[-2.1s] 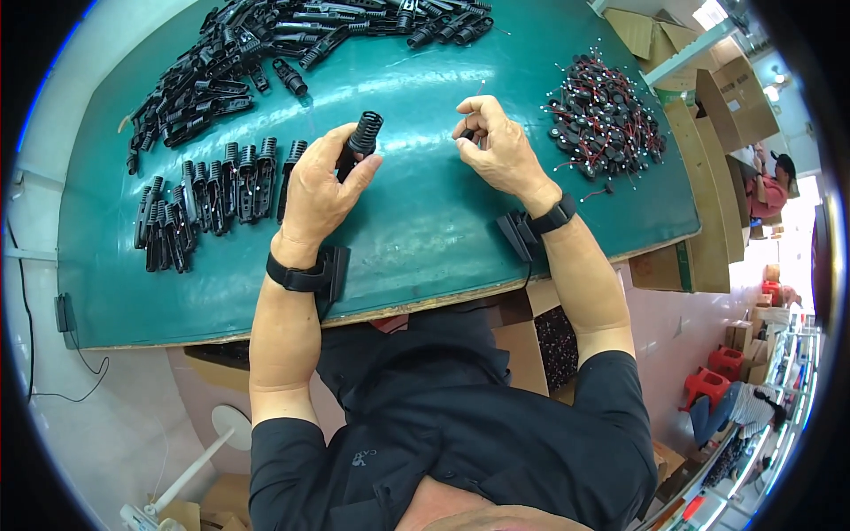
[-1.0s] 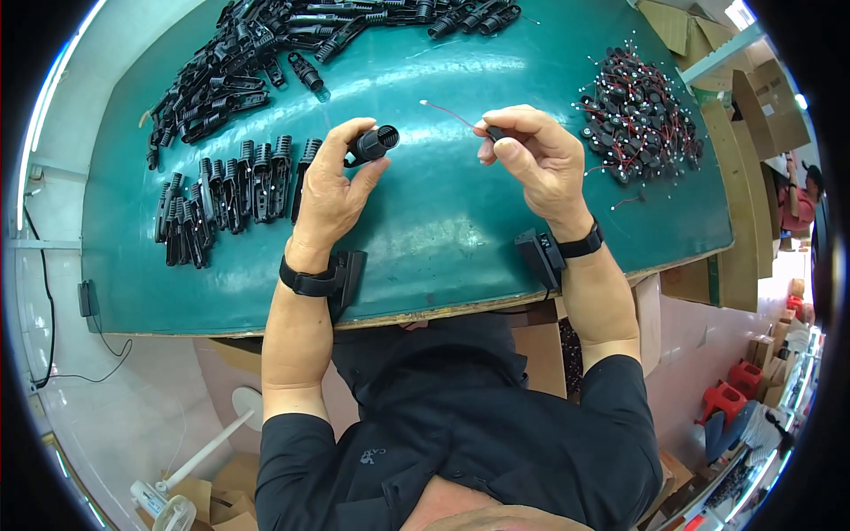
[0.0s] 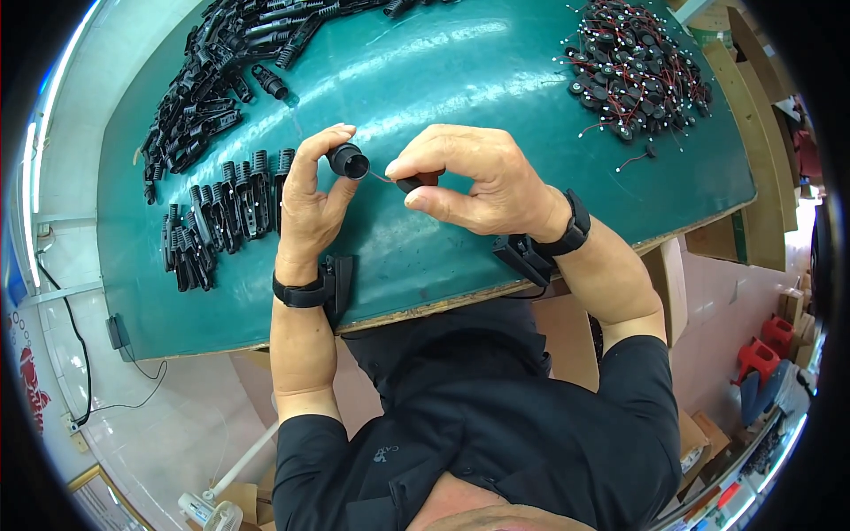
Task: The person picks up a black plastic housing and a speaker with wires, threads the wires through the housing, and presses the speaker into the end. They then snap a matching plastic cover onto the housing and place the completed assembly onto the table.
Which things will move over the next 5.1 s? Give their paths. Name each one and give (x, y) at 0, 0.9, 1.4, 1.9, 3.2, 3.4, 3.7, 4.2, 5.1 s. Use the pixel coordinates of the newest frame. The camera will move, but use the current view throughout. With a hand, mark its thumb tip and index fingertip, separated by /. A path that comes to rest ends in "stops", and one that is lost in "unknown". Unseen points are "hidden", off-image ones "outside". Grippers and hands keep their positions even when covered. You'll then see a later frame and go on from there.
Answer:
black plastic housing: (347, 161) (373, 165) (384, 171) (384, 167) (374, 162) (371, 161) (377, 160) (402, 178) (407, 189)
round speaker with red wires: (413, 183) (391, 151) (392, 161) (384, 158) (376, 146) (372, 145) (381, 142) hidden hidden
left hand: (361, 170)/(346, 136) (368, 192)/(353, 148) (372, 201)/(353, 164) (365, 200)/(347, 164) (358, 189)/(340, 153) (357, 187)/(338, 152) (364, 191)/(348, 157) (396, 201)/(385, 162) (406, 208)/(393, 169)
right hand: (409, 203)/(394, 174) (391, 155)/(383, 145) (387, 160)/(393, 154) (383, 173)/(378, 145) (384, 212)/(364, 120) (378, 219)/(363, 118) (376, 224)/(372, 106) (381, 223)/(399, 76) (377, 226)/(396, 81)

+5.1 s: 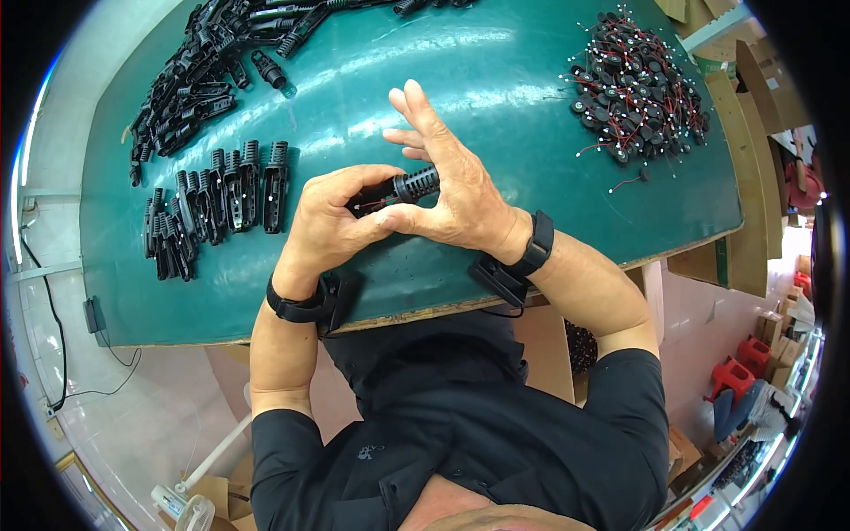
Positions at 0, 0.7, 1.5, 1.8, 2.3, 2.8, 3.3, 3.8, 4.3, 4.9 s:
black plastic housing: (397, 191) (400, 184) (332, 162) (292, 161) (264, 166) (250, 194) stops
black plastic housing: (271, 72) (271, 72) (271, 72) (271, 72) (271, 72) (279, 77) (366, 190) (353, 185) (343, 181) (335, 177)
round speaker with red wires: hidden hidden hidden hidden hidden hidden hidden hidden (556, 52) (398, 144)
left hand: (406, 216)/(396, 174) (402, 217)/(395, 178) (333, 202)/(308, 175) (270, 213)/(242, 194) (203, 224)/(178, 214) (205, 217)/(184, 201) (353, 250)/(343, 206) (337, 246)/(325, 209) (327, 236)/(311, 200) (338, 202)/(316, 165)
right hand: (378, 234)/(412, 84) (386, 233)/(420, 83) (372, 238)/(404, 102) (358, 239)/(370, 144) (253, 180)/(248, 127) (230, 118)/(241, 88) (429, 205)/(427, 170) (577, 124)/(579, 119) (546, 60)/(545, 37) (394, 158)/(393, 120)

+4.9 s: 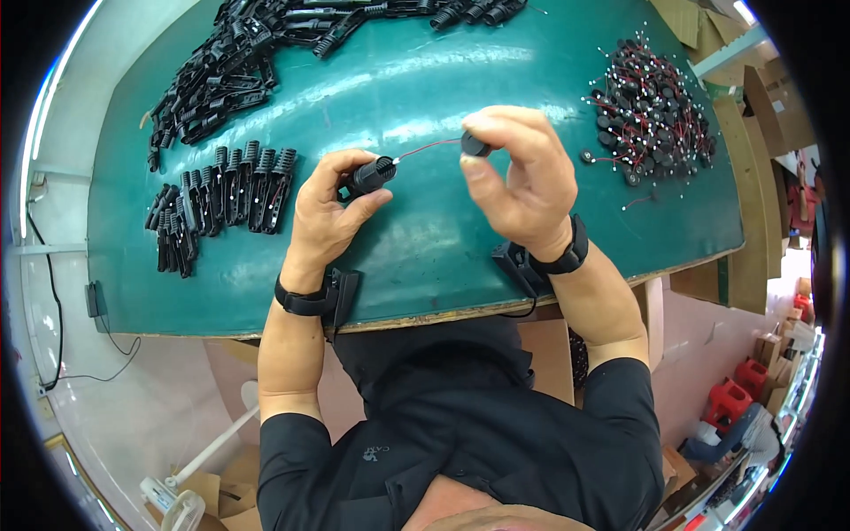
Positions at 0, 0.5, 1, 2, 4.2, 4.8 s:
black plastic housing: (368, 178) (360, 187) (359, 190) (382, 189) stops
round speaker with red wires: (475, 143) (466, 167) (446, 170) (431, 162) (411, 174) (409, 177)
left hand: (388, 196)/(371, 159) (411, 197)/(388, 155) (412, 198)/(392, 156) (406, 207)/(389, 162) (389, 209)/(369, 173) (388, 214)/(374, 176)
right hand: (467, 155)/(477, 122) (466, 184)/(472, 168) (458, 188)/(456, 177) (424, 175)/(421, 149) (416, 192)/(404, 169) (416, 185)/(404, 167)

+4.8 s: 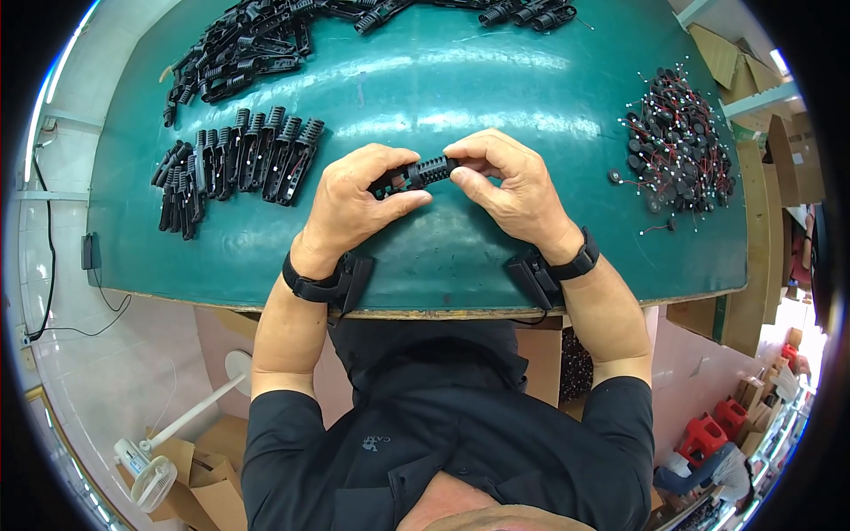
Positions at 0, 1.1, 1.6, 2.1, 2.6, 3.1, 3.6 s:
black plastic housing: (410, 177) (415, 177) (419, 178) (419, 179) (422, 181) (425, 176) (442, 193)
left hand: (423, 200)/(414, 158) (424, 199)/(415, 159) (428, 203)/(418, 162) (426, 207)/(418, 164) (428, 212)/(420, 165) (430, 207)/(423, 165) (445, 214)/(440, 175)
right hand: (458, 175)/(450, 154) (454, 167)/(449, 152) (461, 177)/(453, 154) (466, 175)/(454, 153) (474, 168)/(454, 157) (471, 173)/(446, 141) (435, 237)/(461, 96)

